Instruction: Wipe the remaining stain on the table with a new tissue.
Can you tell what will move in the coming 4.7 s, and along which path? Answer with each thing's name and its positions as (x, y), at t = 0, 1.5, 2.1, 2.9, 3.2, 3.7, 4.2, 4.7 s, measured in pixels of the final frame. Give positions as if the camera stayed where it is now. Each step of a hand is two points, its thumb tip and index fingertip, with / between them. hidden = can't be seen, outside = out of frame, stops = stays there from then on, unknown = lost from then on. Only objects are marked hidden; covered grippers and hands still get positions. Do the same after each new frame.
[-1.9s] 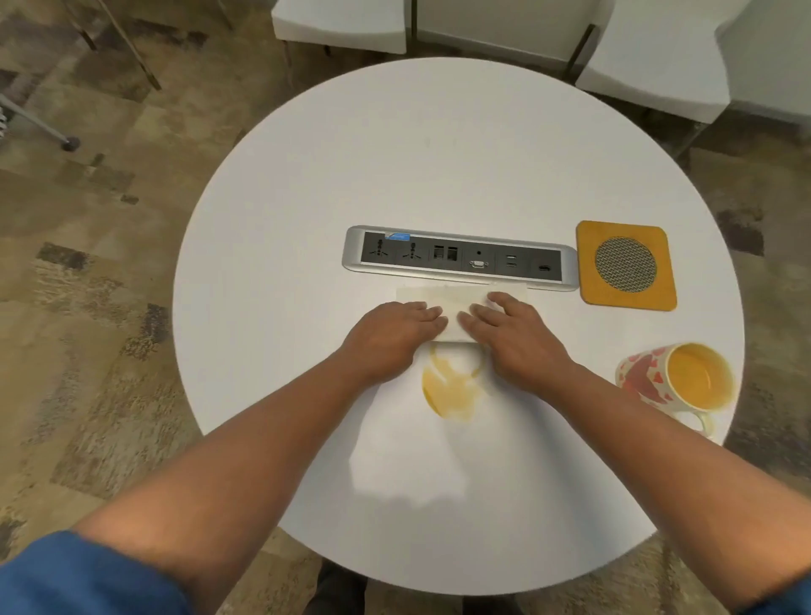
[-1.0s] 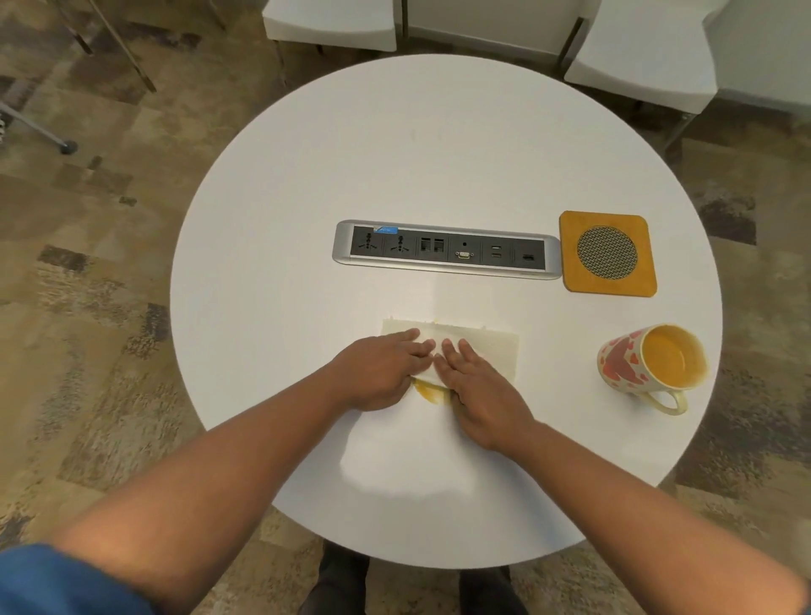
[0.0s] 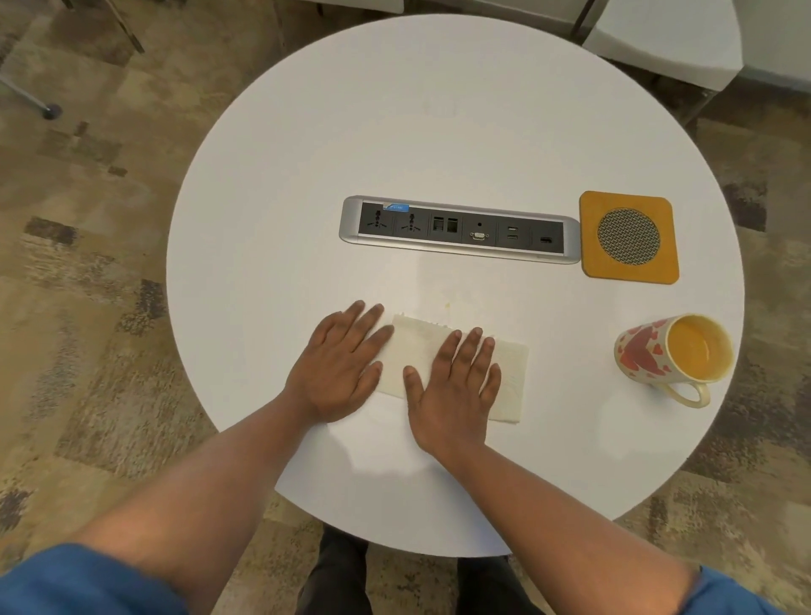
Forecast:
white paper tissue: (449, 368) (468, 320) (465, 298) (418, 381) (455, 417) (501, 362) (500, 344) (481, 371)
right hand: (413, 368)/(461, 337) (506, 316)/(492, 307) (495, 312)/(485, 288) (436, 364)/(414, 373) (482, 394)/(453, 395) (525, 359)/(500, 350) (506, 357)/(505, 342) (496, 384)/(487, 376)

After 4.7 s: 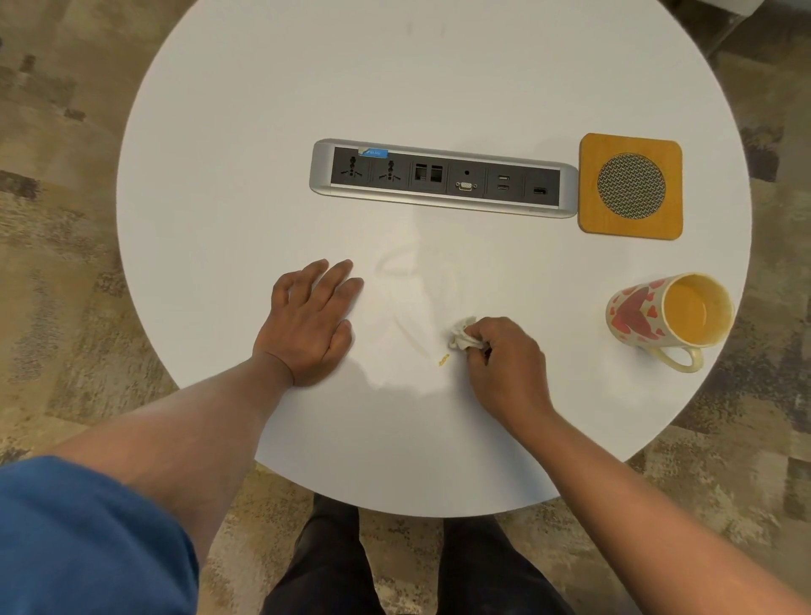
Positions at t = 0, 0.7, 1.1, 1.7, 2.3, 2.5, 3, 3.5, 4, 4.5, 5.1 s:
white paper tissue: (464, 336) (481, 309) (468, 319) (397, 265) (451, 355) (497, 291) (421, 381) (461, 232) (406, 346) (455, 335) (464, 341)
left hand: (339, 322)/(349, 285) (338, 323)/(348, 285) (338, 323)/(348, 285) (339, 322)/(348, 283) (340, 323)/(349, 285) (340, 322)/(349, 285) (339, 322)/(348, 284) (340, 322)/(349, 283) (340, 323)/(348, 284) (341, 322)/(350, 283) (442, 331)/(444, 317)
right hand: (479, 349)/(469, 340) (497, 312)/(490, 302) (460, 337)/(481, 338) (405, 292)/(402, 290) (483, 345)/(459, 332) (516, 303)/(502, 277) (441, 392)/(423, 376) (479, 243)/(462, 226) (435, 338)/(407, 338) (480, 346)/(459, 330) (486, 366)/(497, 348)

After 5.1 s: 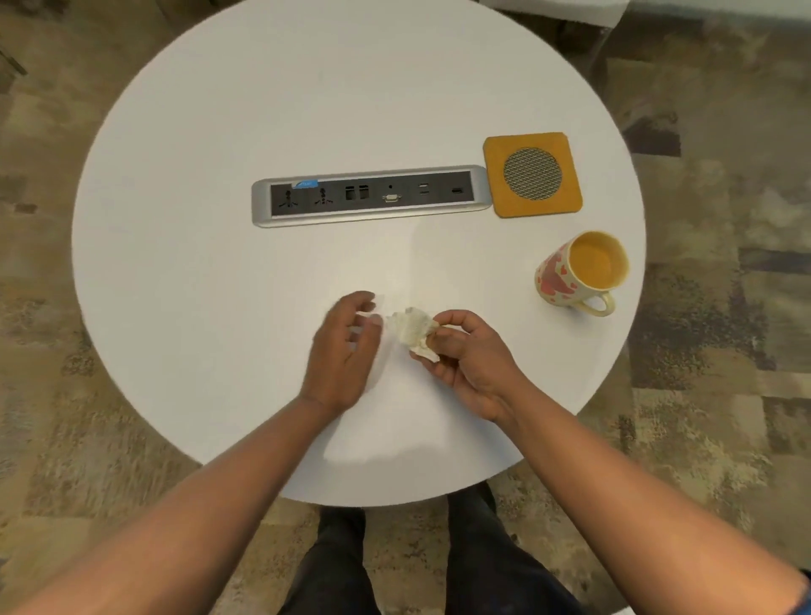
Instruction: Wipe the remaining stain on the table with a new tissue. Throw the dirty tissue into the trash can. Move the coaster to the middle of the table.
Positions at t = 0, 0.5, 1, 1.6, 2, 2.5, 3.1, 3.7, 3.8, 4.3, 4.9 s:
white paper tissue: (413, 330) (549, 368) (613, 423) (573, 405) (573, 405) hidden hidden hidden hidden hidden hidden
square wooden coaster with mesh center: (532, 174) (532, 174) (532, 174) (532, 174) (532, 174) (532, 174) (532, 171) (414, 226) (406, 255) (396, 337) (393, 327)
left hand: (383, 318)/(386, 308) (553, 377)/(559, 372) (581, 398)/(588, 385) (572, 393)/(568, 385) (573, 376)/(573, 375) (509, 220)/(503, 200) (500, 192)/(510, 189) (367, 232)/(369, 237) (359, 271)/(362, 279) (354, 353)/(350, 372) (354, 348)/(353, 358)
right hand: (431, 344)/(437, 326) (572, 380)/(572, 365) (631, 432)/(637, 429) (598, 430)/(597, 421) (662, 357)/(658, 370) (618, 205)/(607, 191) (589, 177)/(592, 163) (465, 235)/(472, 224) (450, 260)/(461, 254) (426, 339)/(445, 336) (432, 332)/(438, 319)

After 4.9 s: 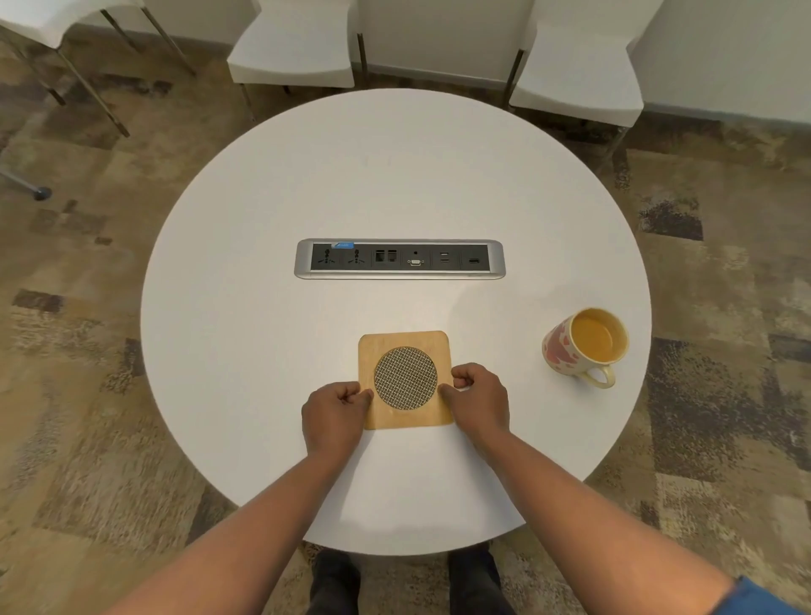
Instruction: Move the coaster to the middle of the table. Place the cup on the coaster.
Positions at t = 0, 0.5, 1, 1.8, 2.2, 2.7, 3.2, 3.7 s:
heart-patterned mug: (585, 342) (585, 342) (585, 342) (585, 342) (572, 339) (455, 337) (406, 352) (407, 351)
left hand: (368, 394)/(366, 403) (371, 383)/(361, 372) (392, 373)/(381, 354) (544, 362)/(552, 341) (537, 358)/(549, 335) (416, 355)/(427, 338) (368, 368)/(378, 353) (365, 364)/(377, 350)
right hand: (441, 387)/(448, 375) (454, 379)/(448, 360) (488, 381)/(485, 370) (609, 368)/(592, 379) (584, 367)/(573, 385) (462, 370)/(452, 390) (411, 383)/(400, 404) (420, 384)/(411, 396)

